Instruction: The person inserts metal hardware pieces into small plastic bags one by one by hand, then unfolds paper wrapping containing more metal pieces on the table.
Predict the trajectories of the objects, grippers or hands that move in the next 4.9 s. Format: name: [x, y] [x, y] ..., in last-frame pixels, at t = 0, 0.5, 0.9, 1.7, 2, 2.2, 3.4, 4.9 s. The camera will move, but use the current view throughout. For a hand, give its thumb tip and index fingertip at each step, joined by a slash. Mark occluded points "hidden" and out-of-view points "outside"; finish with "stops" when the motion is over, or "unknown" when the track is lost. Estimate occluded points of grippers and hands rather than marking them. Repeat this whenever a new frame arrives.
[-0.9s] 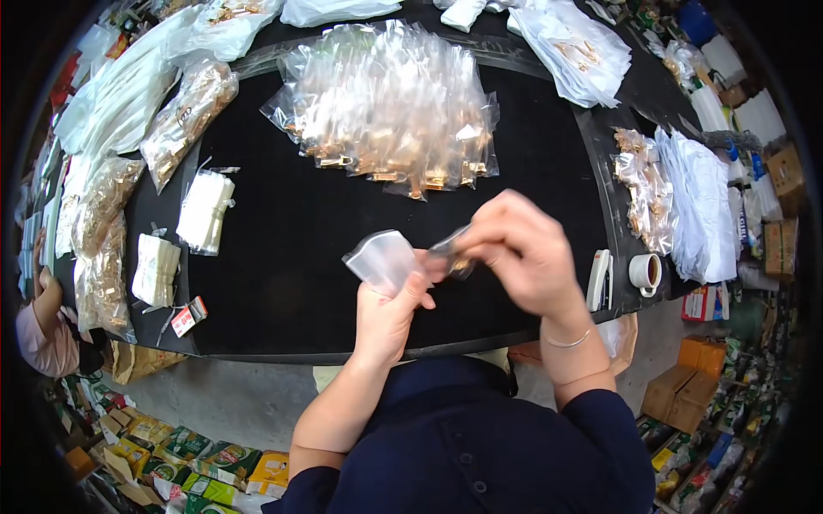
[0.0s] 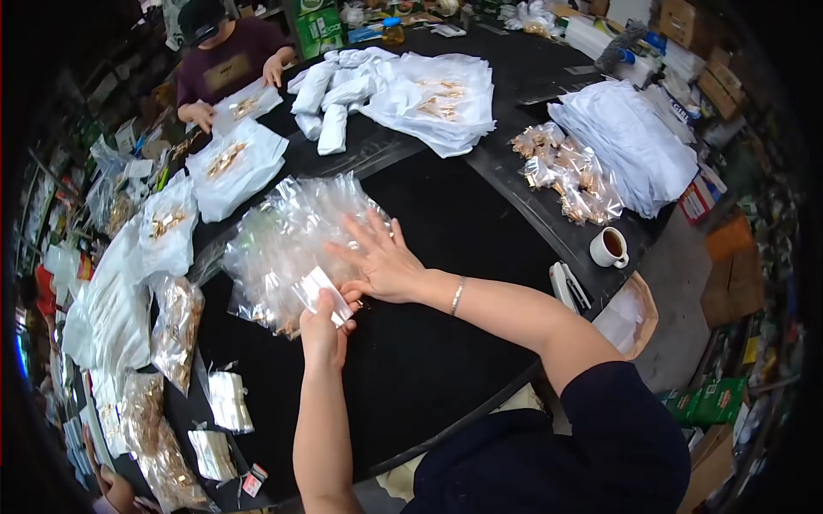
stack of small empty plastic bags: [321, 294] [321, 287] [359, 295] [357, 294] [357, 294] [363, 288] [363, 283] hidden
stack of white wrapping paper sheets: [435, 100] [435, 100] [435, 100] [435, 100] [435, 100] [435, 100] [475, 222] [501, 224]
white paper sheet with gold metal pieces: [440, 99] [440, 99] [440, 99] [440, 99] [440, 99] [440, 99] [484, 203] [488, 206]
left hand: [329, 287]/[344, 284] [322, 280]/[335, 275] [372, 293]/[385, 293] [365, 291]/[378, 284] [367, 291]/[380, 284] [373, 285]/[385, 279] [378, 284]/[389, 280] [445, 191]/[434, 185]
right hand: [352, 286]/[333, 242] [358, 217]/[367, 184] [381, 199]/[386, 197] [377, 213]/[381, 210] [382, 199]/[384, 200] [440, 136]/[431, 148] [513, 269]/[512, 252] [564, 250]/[575, 251]

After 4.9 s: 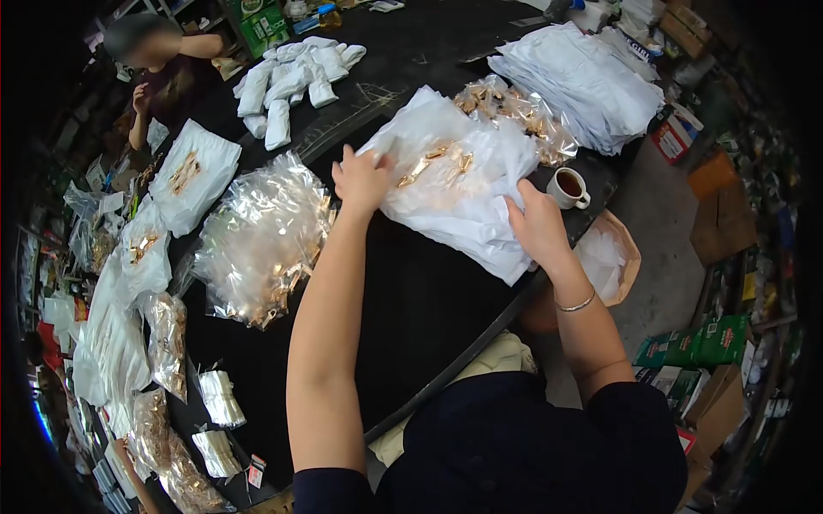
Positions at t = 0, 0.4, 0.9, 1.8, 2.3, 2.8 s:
stack of small empty plastic bags: hidden [399, 230] [380, 240] [363, 216] [354, 225] [339, 233]
stack of white wrapping paper sheets: [453, 182] [453, 170] [457, 195] [467, 144] [447, 119] [497, 4]
white paper sheet with gold metal pieces: [437, 167] [435, 185] [441, 202] [421, 227] [400, 241] [422, 209]
left hand: [380, 160]/[370, 156] [410, 235]/[412, 242] [389, 241]/[388, 225] [376, 216]/[378, 202] [360, 221]/[373, 215] [351, 228]/[355, 211]
right hand: [506, 196]/[519, 196] [500, 127]/[519, 127] [494, 127]/[508, 122] [446, 53]/[475, 50] outside unknown

